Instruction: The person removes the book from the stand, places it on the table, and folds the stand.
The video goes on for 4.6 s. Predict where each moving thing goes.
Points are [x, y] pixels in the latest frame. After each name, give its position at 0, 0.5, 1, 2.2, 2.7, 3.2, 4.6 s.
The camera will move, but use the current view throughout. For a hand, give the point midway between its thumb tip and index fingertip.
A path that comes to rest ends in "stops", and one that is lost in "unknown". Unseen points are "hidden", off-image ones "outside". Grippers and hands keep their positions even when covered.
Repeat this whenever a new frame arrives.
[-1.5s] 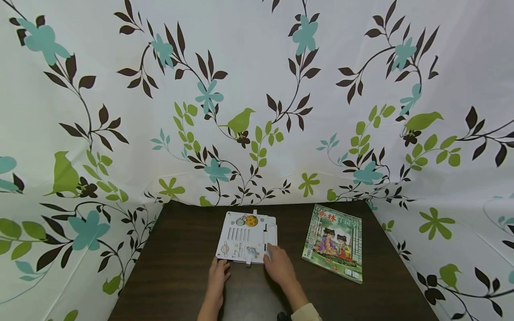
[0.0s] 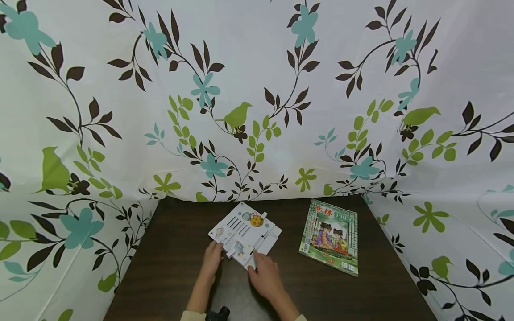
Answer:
left hand: [216, 244] [214, 237] [214, 231] [219, 221] [228, 238] [228, 259] [233, 270]
right hand: [249, 263] [243, 264] [237, 263] [229, 260] [252, 250] [258, 254] [260, 260]

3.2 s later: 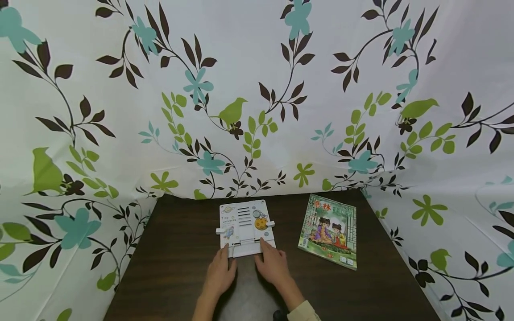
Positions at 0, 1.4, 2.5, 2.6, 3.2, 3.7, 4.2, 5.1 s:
left hand: [227, 256] [232, 266] [232, 265] [232, 265] [213, 240] [219, 238] stops
right hand: [256, 251] [259, 256] [258, 254] [258, 255] [272, 230] stops

